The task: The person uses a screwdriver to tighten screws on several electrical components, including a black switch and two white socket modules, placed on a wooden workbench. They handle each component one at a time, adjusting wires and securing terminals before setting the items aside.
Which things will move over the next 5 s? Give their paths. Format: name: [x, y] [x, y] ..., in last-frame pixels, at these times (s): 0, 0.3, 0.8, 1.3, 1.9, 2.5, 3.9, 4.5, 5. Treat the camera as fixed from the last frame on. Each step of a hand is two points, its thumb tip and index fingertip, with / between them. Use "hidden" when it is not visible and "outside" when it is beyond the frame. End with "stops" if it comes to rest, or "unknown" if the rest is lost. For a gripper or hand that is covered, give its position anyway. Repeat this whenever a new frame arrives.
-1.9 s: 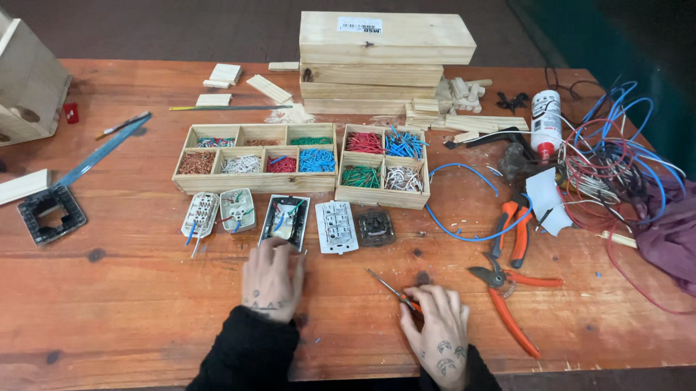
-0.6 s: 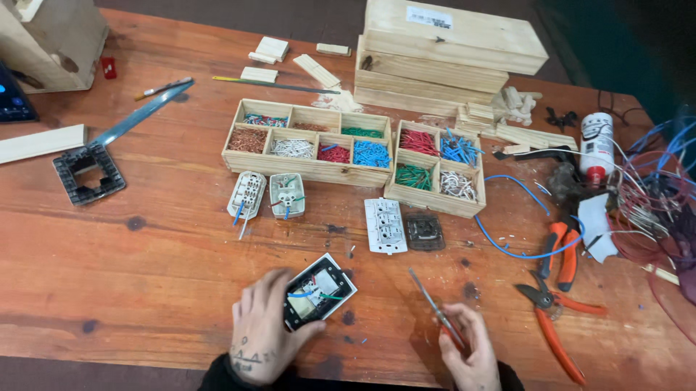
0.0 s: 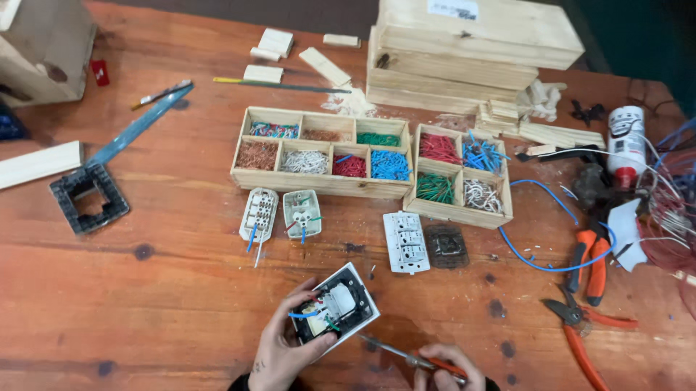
black switch with white faceplate: [334, 308] [336, 314] [361, 314] [378, 316] [376, 319] [372, 315] [383, 325] stops
orange-handled screwdriver: [414, 359] [409, 355] [433, 360] [440, 360] [438, 360] [435, 350] [445, 359] [448, 358] [451, 362]
short green wire: [333, 325] [350, 331] [372, 318] [388, 328] [392, 331] [388, 321] [396, 330] stops
short blue wire: [304, 314] [315, 319] [338, 315] [352, 319] [354, 323] [350, 319] [358, 324] stops
left hand: [331, 339]/[315, 299] [339, 342]/[320, 300] [369, 340]/[344, 301] [383, 343]/[359, 302] [385, 347]/[360, 306] [381, 345]/[355, 304] [386, 353]/[368, 312] stops
right hand: [441, 371]/[427, 348] [426, 368]/[413, 345] [453, 372]/[439, 353] [465, 381]/[462, 360] [462, 380]/[459, 361] [453, 368]/[449, 350] [474, 379]/[479, 368] [483, 374]/[483, 366] [481, 377]/[486, 371]

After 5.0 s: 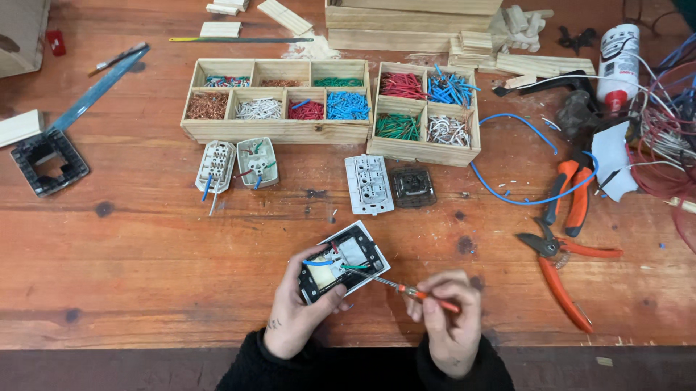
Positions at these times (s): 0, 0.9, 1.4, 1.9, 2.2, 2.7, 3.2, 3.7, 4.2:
right hand: [433, 301]/[438, 295] [428, 301]/[436, 294] [429, 301]/[436, 301] [442, 298]/[433, 290] [433, 302]/[427, 297] [441, 303]/[433, 296] [441, 290]/[439, 281] stops

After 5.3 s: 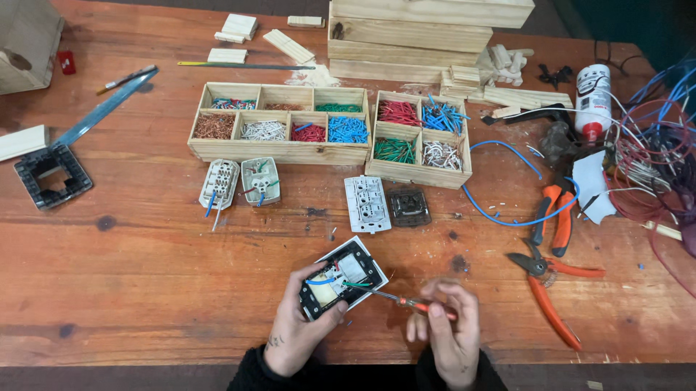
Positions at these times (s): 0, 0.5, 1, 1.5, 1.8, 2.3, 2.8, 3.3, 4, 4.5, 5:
black switch with white faceplate: [341, 279] [342, 280] [342, 280] [340, 278] [339, 278] [343, 281] [341, 278] [337, 285] [336, 280] [338, 267] [320, 260]
orange-handled screwdriver: [400, 300] [401, 299] [401, 300] [398, 294] [399, 299] [403, 300] [405, 293] hidden hidden hidden [377, 259]
short green wire: [359, 286] [358, 285] [360, 286] [358, 284] [357, 284] [360, 286] [359, 279] [358, 289] [412, 193] hidden hidden
left hand: [345, 306]/[325, 267] [345, 307]/[325, 267] [346, 307]/[326, 266] [343, 306]/[324, 267] [344, 306]/[324, 268] [346, 308]/[328, 268] [343, 303]/[324, 264] [342, 310]/[323, 268] [342, 305]/[324, 266] [333, 301]/[320, 260] [330, 302]/[302, 261]
right hand: [438, 308]/[438, 289] [430, 315]/[435, 299] [445, 306]/[433, 293] [434, 308]/[434, 294] [441, 305]/[436, 291] [432, 312]/[441, 307] [438, 303]/[436, 282] [386, 312]/[383, 290] [421, 210]/[420, 207] [403, 149]/[416, 142] [347, 259]/[347, 237]

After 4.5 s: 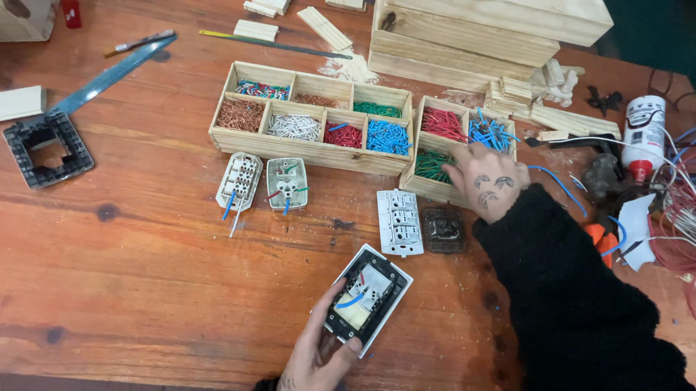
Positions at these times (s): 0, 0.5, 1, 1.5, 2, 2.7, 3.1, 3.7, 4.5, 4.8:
black switch with white faceplate: [365, 299] [348, 292] [375, 327] [384, 369] [363, 322] [363, 320] [370, 327] [362, 333] [371, 343] [372, 341]
orange-handled screwdriver: hidden [416, 302] [420, 300] [416, 297] [453, 308] [482, 348] [448, 355] [424, 341] [440, 364] [437, 361]
short blue wire: [350, 302] [340, 304] [390, 331] [401, 377] [365, 305] [362, 295] [379, 315] [366, 320] [375, 330] [373, 328]
left hand: [359, 341]/[344, 285] [354, 338]/[324, 285] [327, 321]/[330, 300] [368, 361]/[361, 336] [348, 331]/[339, 295] [349, 334]/[348, 286] [363, 345]/[361, 303] [363, 350]/[362, 319] [372, 362]/[373, 331] [373, 358]/[374, 329]
right hand: [445, 169]/[460, 163] [384, 299]/[382, 271] [392, 298]/[373, 284] [394, 317]/[381, 298] [447, 295]/[447, 280] [520, 372]/[531, 354] [486, 377]/[491, 361] [460, 348]/[445, 335] [477, 371]/[466, 363] [475, 376]/[463, 364]

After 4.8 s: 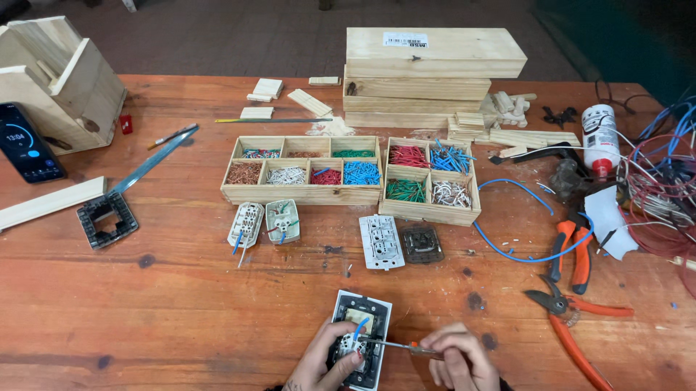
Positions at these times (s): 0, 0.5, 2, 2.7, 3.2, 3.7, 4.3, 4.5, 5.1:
black switch with white faceplate: [359, 340] [357, 337] [356, 326] [358, 338] [359, 342] [360, 343] [360, 342] [359, 342] [365, 346]
short blue wire: [359, 328] [359, 326] [358, 317] [362, 326] [363, 334] [365, 335] [364, 333] [366, 333] [371, 337]
right hand: [447, 356]/[437, 347] [437, 357]/[438, 352] [430, 351]/[437, 344] [452, 360]/[439, 350] [448, 369]/[444, 360] [452, 358]/[449, 349] [453, 360]/[444, 355] [454, 352]/[451, 334] [481, 341]/[473, 323]

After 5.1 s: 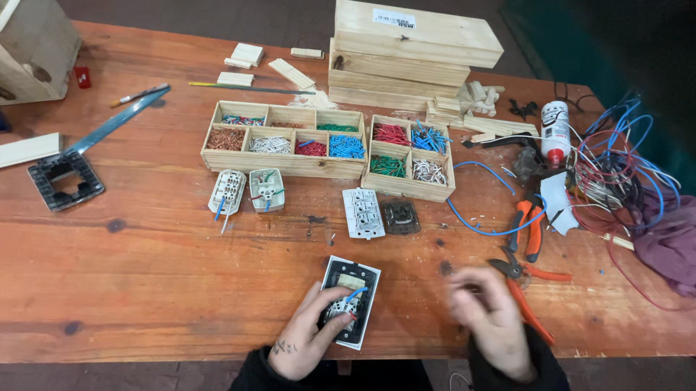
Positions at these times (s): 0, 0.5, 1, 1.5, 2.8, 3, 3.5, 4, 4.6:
black switch with white faceplate: [349, 302] [346, 297] [355, 304] [360, 295] [326, 283] [318, 282] [320, 283] [325, 287] [325, 286]
short blue wire: [356, 293] [362, 290] [436, 172] hidden hidden hidden hidden hidden hidden
left hand: [348, 316]/[351, 293] [349, 312]/[354, 290] [356, 320]/[364, 299] [358, 323]/[371, 306] [332, 301]/[325, 282] [324, 299]/[318, 283] [325, 300]/[323, 283] [328, 296]/[327, 275] [330, 296]/[329, 275]
right hand: [456, 292]/[450, 277] [372, 289]/[370, 290] [441, 180]/[441, 173] [441, 143]/[438, 125] [422, 307]/[423, 297] [408, 308]/[412, 296] [406, 307]/[398, 300] [410, 313]/[404, 303] [410, 320]/[409, 315]

